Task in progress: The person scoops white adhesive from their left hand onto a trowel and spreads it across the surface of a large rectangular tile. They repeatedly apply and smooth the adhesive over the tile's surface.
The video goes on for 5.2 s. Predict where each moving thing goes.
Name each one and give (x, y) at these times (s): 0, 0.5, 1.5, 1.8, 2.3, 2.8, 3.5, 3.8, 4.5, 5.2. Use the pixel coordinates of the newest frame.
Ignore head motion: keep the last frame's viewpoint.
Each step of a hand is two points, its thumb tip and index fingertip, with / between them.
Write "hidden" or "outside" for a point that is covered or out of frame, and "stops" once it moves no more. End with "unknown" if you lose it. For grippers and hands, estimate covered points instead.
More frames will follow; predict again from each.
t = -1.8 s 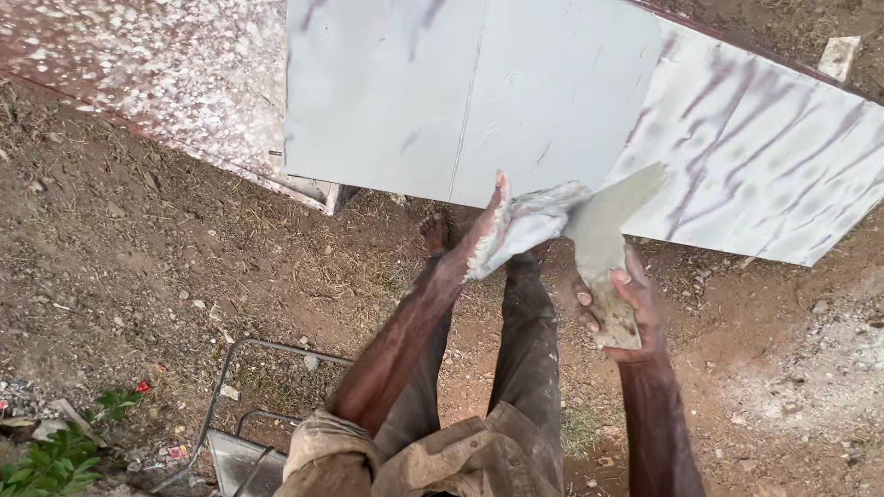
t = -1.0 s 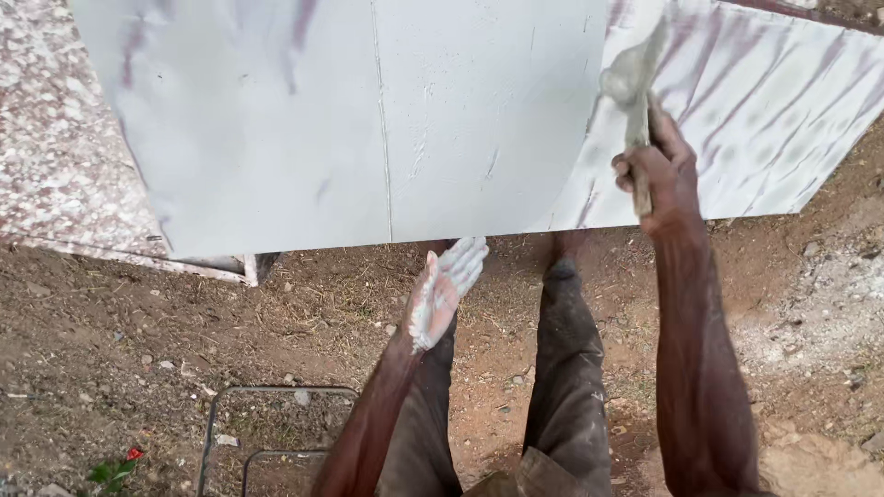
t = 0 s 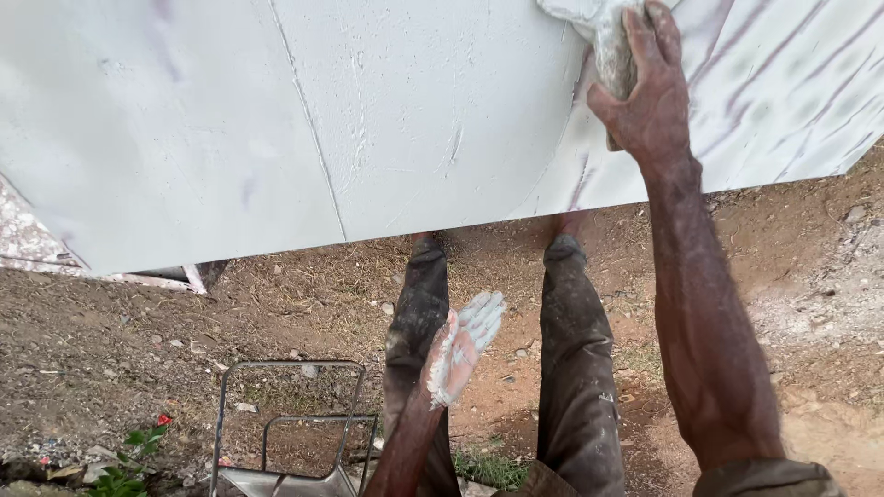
wide T-shaped putty scraper: (610, 30) (548, 208) (519, 296) (517, 279) (541, 337) (525, 340) outside outside outside (427, 282)
left hand: (451, 313)/(488, 295) (415, 307)/(445, 289) (399, 239)/(473, 199) (303, 231)/(384, 177) (434, 286)/(498, 304) (414, 292)/(475, 317) (348, 297)/(404, 277) (347, 319)/(397, 298) (352, 319)/(399, 299) (334, 337)/(378, 314)
right hand: (596, 82)/(634, 8) (517, 238)/(561, 203) (518, 343)/(525, 287) (531, 333)/(527, 274) (551, 356)/(522, 287) (528, 365)/(500, 296) (404, 61)/outside outside outside (427, 308)/(436, 261)

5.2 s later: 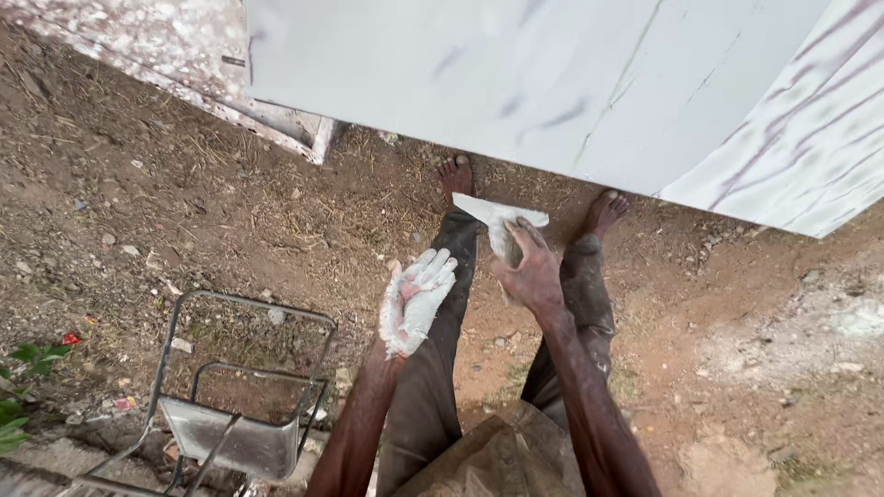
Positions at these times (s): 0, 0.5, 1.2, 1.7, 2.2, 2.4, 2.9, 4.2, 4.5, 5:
wide T-shaped putty scraper: (501, 229) (686, 266) (703, 260) (809, 104) (794, 53) (784, 53) (701, 156) (618, 236) outside outside
left hand: (394, 260)/(435, 251) (550, 172)/(629, 166) (645, 148)/(730, 174) (612, 190)/(622, 183) (599, 244)/(608, 240) (612, 232)/(619, 228) (591, 229)/(600, 220) (537, 148)/(593, 134) (495, 207)/(523, 201) (474, 244)/(503, 239)
right hand: (494, 255)/(516, 211) (649, 325)/(690, 257) (714, 301)/(694, 246) (788, 164)/(799, 115) (775, 67)/(802, 39) (763, 60)/(797, 39) (664, 186)/(718, 146) (606, 268)/(624, 220) (651, 30)/outside outside

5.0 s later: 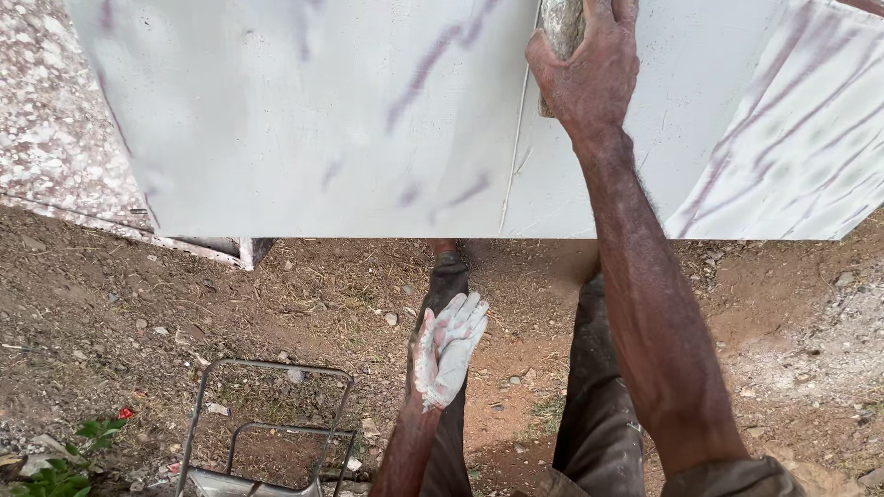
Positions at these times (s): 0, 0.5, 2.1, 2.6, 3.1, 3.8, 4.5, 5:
wide T-shaped putty scraper: (561, 19) (572, 41) (755, 190) (773, 25) outside (705, 248) (797, 387) (766, 393)
left hand: (425, 312)/(462, 298) (425, 316)/(462, 300) (548, 247)/(611, 221) (496, 295)/(540, 275) (398, 281)/(444, 241) (449, 222)/(538, 176) (663, 244)/(646, 251) (735, 216)/(736, 180)
right hand: (544, 42)/outside (553, 60)/(584, 14) (740, 246)/(769, 174) (778, 90)/(789, 1) outside (747, 279)/(701, 236) outside/(786, 399) (834, 405)/(734, 390)

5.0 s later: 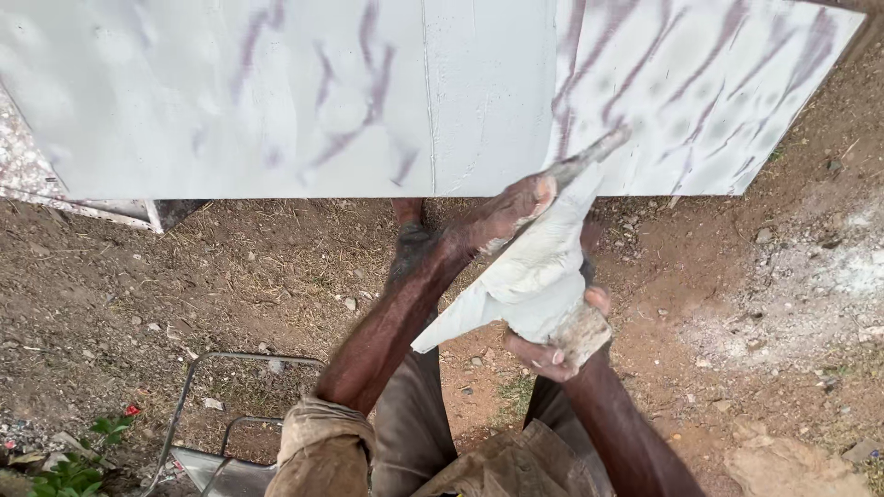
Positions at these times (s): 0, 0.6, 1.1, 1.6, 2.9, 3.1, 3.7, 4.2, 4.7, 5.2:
wide T-shaped putty scraper: (541, 293) (547, 304) (600, 199) (602, 44) (549, 208) (519, 223) (501, 277) (499, 78) (459, 18) (469, 41)
left hand: (511, 145)/(546, 123) (516, 208)/(532, 105) (456, 171)/(502, 176) (477, 258)/(509, 256) (452, 256)/(474, 251) (447, 236)/(466, 233) (461, 215)/(502, 203) (399, 216)/(437, 204) (391, 257)/(425, 246) (393, 265)/(429, 255)
right hand: (596, 298)/(514, 292) (606, 309)/(523, 294) (633, 227)/(580, 196) (593, 62)/(605, 27) (524, 232)/(560, 200) (494, 243)/(530, 216) (500, 318)/(506, 267) (481, 114)/(514, 62) (451, 39)/outside (461, 71)/(477, 20)

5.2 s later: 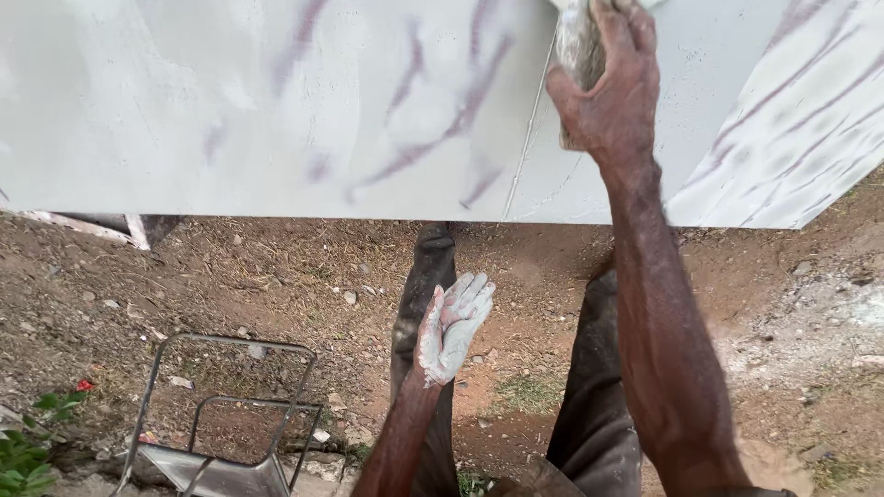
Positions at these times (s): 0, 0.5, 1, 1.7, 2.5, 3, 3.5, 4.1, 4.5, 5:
wide T-shaped putty scraper: (580, 30) (527, 272) (721, 329) (852, 301) (798, 339) (762, 375) (798, 143) (773, 80) (749, 99) (638, 234)
left hand: (435, 290)/(472, 276) (422, 297)/(446, 275) (603, 226)/(676, 218) (645, 232)/(771, 229) (777, 211)/(771, 203) (711, 215)/(832, 215) (581, 230)/(606, 217) (595, 265)/(617, 259) (593, 273)/(609, 263) (565, 276)/(572, 262)
right hand: (561, 68)/(598, 4) (522, 302)/(531, 255) (692, 386)/(709, 317) (865, 348)/(823, 294) (848, 369)/(768, 318) (829, 385)/(755, 356) (788, 191)/(802, 136) (764, 76)/(766, 70) (715, 130)/(774, 67) (608, 257)/(653, 223)

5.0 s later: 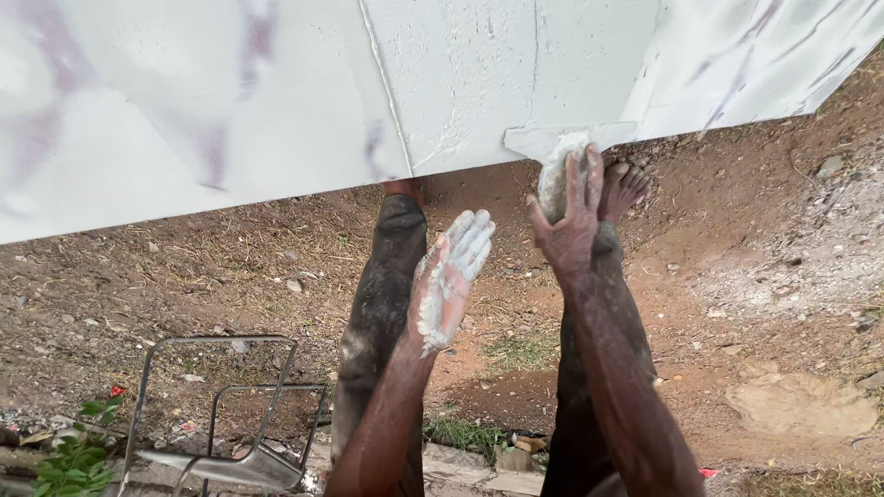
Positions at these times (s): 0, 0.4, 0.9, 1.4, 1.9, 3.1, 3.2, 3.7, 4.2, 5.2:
wide T-shaped putty scraper: (564, 160) (533, 219) (533, 258) outside outside (794, 323) (816, 317) (705, 258) (757, 58) outside
left hand: (438, 240)/(470, 216) (432, 208)/(461, 203) (378, 184)/(460, 142) (367, 136)/(450, 102) (362, 133)/(447, 98) (537, 152)/(643, 150) (556, 150)/(667, 136) (506, 147)/(622, 111) (434, 166)/(521, 143) (481, 212)/(533, 198)
right hand: (530, 197)/(582, 140) (519, 262)/(546, 203) (530, 310)/(534, 249) outside outside (814, 394)/(762, 290) (769, 383)/(781, 285) (666, 336)/(662, 240) (782, 71)/(730, 54) (667, 10)/outside

